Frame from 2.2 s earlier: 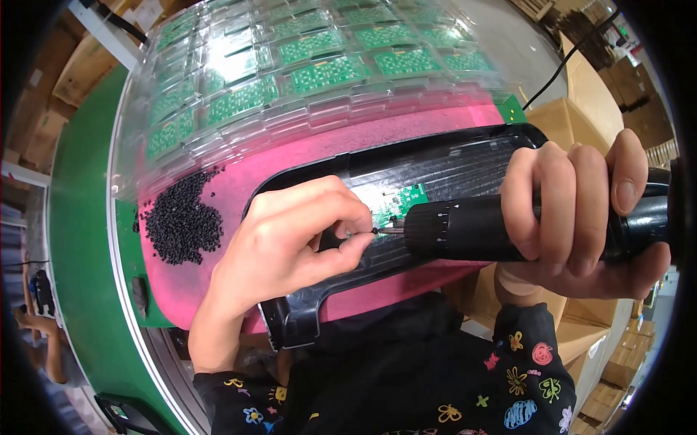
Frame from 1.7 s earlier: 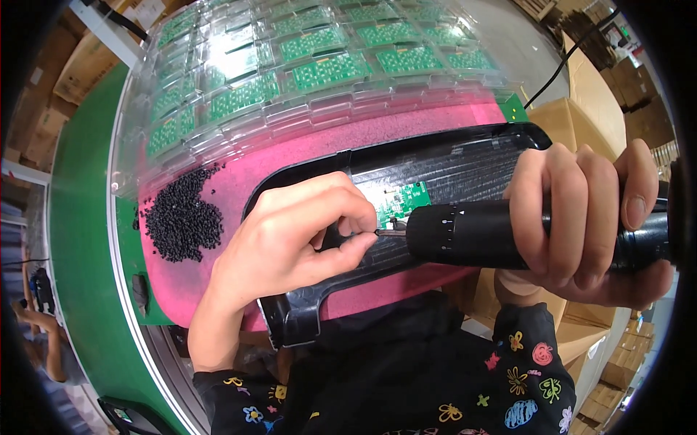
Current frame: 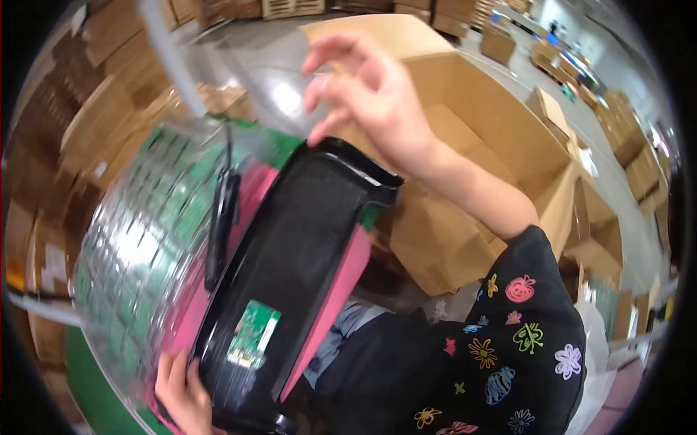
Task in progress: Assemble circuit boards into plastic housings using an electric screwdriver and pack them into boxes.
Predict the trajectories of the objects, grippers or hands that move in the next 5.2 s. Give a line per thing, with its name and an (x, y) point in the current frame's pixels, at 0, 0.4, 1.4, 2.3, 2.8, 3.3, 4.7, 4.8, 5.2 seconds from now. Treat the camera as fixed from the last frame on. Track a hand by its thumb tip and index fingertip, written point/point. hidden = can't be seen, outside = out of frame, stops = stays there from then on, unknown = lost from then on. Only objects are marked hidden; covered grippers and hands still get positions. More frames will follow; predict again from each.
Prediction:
black plastic housing with circuit board: (281, 277) (217, 372) outside outside stops
black plastic housing: hidden hidden (374, 89) (278, 295) (266, 309) stops
green circuit board: hidden hidden hidden (148, 136) (172, 130) (112, 256) (266, 319) stops
right hand: (314, 100)/(306, 69) (401, 175)/(402, 178) (423, 154)/(425, 143) (172, 138)/(163, 131) (184, 127)/(175, 122) (167, 248)/(123, 244) (304, 301)/(267, 281) stops

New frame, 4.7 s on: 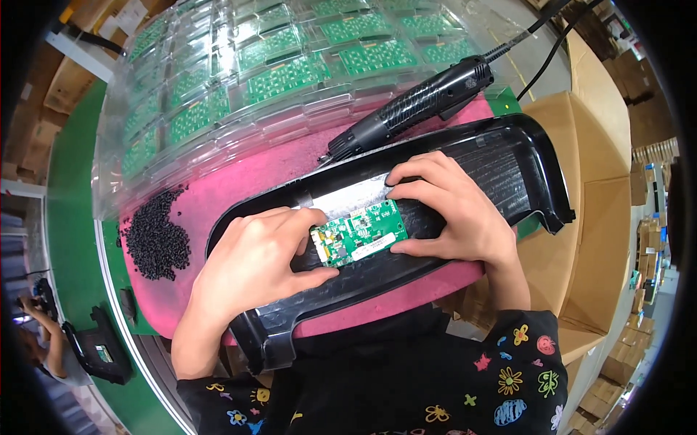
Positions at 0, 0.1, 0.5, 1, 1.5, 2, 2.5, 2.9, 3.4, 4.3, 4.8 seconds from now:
black electric screwdriver: (412, 109) (412, 109) (412, 109) (412, 109) (380, 73) (417, 80) (423, 113) (411, 124) (436, 128) (427, 134) (466, 127)
black plastic housing: (376, 228) (376, 228) (376, 228) (350, 234) stops
small black screws: hidden hidden hidden hidden (182, 234) (285, 173) (299, 179) (296, 194) (301, 189) (289, 190) hidden
left hand: (325, 271)/(318, 225) (326, 271)/(319, 225) (327, 267)/(323, 220) (236, 238)/(228, 199) (178, 236)/(180, 223) (261, 177)/(263, 157) (290, 195)/(290, 167) (291, 205)/(285, 183) (287, 192)/(277, 184) (287, 202)/(285, 189) (286, 202)/(280, 194)
right hand: (405, 243)/(397, 194) (405, 243)/(396, 194) (405, 241)/(397, 192) (455, 167)/(457, 122) (422, 32)/outside outside (512, 48)/(459, 32) (508, 60)/(452, 35) (584, 97)/(528, 49) (607, 141)/(515, 66) (571, 124)/(499, 74)

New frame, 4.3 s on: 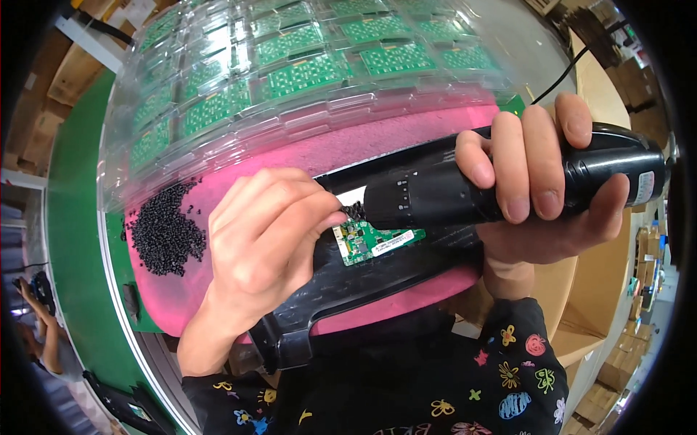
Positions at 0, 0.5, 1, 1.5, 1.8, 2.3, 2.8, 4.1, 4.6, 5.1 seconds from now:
black electric screwdriver: (512, 179) (536, 171) (534, 154) (538, 148) (541, 150) (512, 216) (512, 235) (476, 255) (498, 229) (459, 180)
small black screws: (352, 211) hidden hidden hidden hidden (372, 233) (366, 231) (361, 224) hidden hidden
left hand: (322, 212)/(326, 201) (323, 213)/(319, 206) (338, 254)/(351, 239) (339, 258)/(350, 243) (338, 259)/(345, 243) (358, 240)/(356, 232) (350, 236)/(353, 234) (348, 232)/(343, 216) (318, 202)/(330, 188) (313, 202)/(317, 176)
right hand: (629, 195)/(575, 123) (605, 175)/(556, 120) (536, 143)/(497, 109) (490, 167)/(478, 124) (489, 178)/(470, 128) (622, 229)/(596, 179) (613, 279)/(597, 211) (630, 264)/(584, 190) (571, 251)/(489, 154) (367, 210)/(369, 184)

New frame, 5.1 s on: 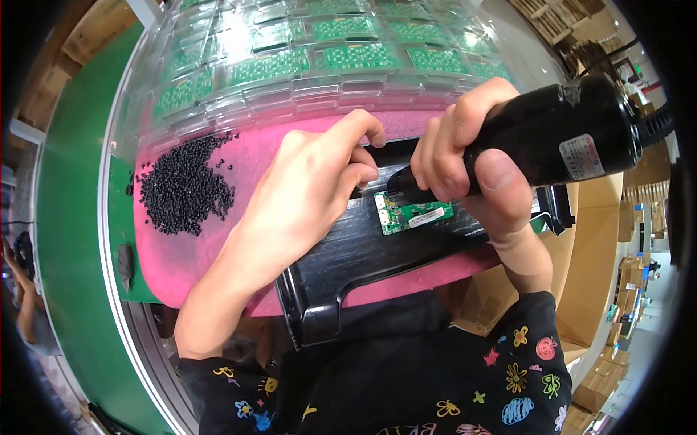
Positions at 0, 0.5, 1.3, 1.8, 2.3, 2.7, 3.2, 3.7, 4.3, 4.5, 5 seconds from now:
black electric screwdriver: (523, 141) (540, 161) (553, 227) (529, 222) (549, 218) (544, 227) (530, 223) (536, 233) (582, 230) (577, 193) (560, 184)
small black screws: hidden hidden hidden hidden (418, 195) (410, 206) hidden hidden hidden hidden hidden
left hand: (365, 166)/(376, 141) (368, 184)/(378, 154) (381, 168)/(385, 163) (393, 188)/(377, 178) (401, 205)/(398, 189) (391, 199)/(395, 190) (384, 172)/(385, 161) (376, 212)/(381, 193) (407, 240)/(405, 174) (387, 210)/(343, 121) (330, 144)/(338, 127)
right hand: (462, 151)/(457, 136) (561, 168)/(511, 119) (599, 269)/(564, 195) (503, 273)/(486, 198) (637, 262)/(621, 203) (624, 281)/(609, 208) (528, 264)/(496, 192) (553, 299)/(530, 202) (634, 252)/(599, 177) (582, 202)/(558, 160) (527, 200)/(515, 154)

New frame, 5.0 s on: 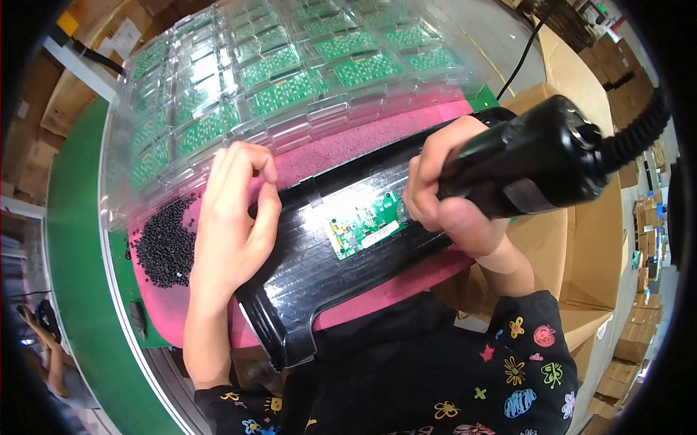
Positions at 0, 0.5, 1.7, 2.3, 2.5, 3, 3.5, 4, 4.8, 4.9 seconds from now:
black electric screwdriver: (506, 169) (482, 86) (564, 147) stops
black plastic housing: (368, 226) (377, 187) hidden hidden hidden hidden hidden hidden hidden hidden
large open cardboard box: (566, 239) (566, 239) (555, 219) (578, 188) (592, 194) (587, 232) stops
taped cardboard box: hidden hidden hidden (552, 236) (552, 236) (533, 226) (577, 231) (552, 243) (543, 241) (540, 237)
left hand: (267, 187)/(267, 172) (274, 207)/(265, 186) (102, 291)/(89, 281) (87, 304)/(75, 297) (97, 309)/(85, 303) (119, 309)/(104, 300) (296, 349)/(307, 348) (517, 253)/(507, 213) (497, 224)/(494, 212) (494, 225)/(485, 218)
right hand: (433, 212)/(430, 155) (419, 66)/(419, 59) (506, 278)/(514, 249) (580, 235)/(601, 216) (569, 232)/(590, 222) (521, 243)/(540, 244) (548, 281)/(562, 262) (499, 288)/(523, 267) (466, 233)/(491, 229) (465, 226)/(488, 224)

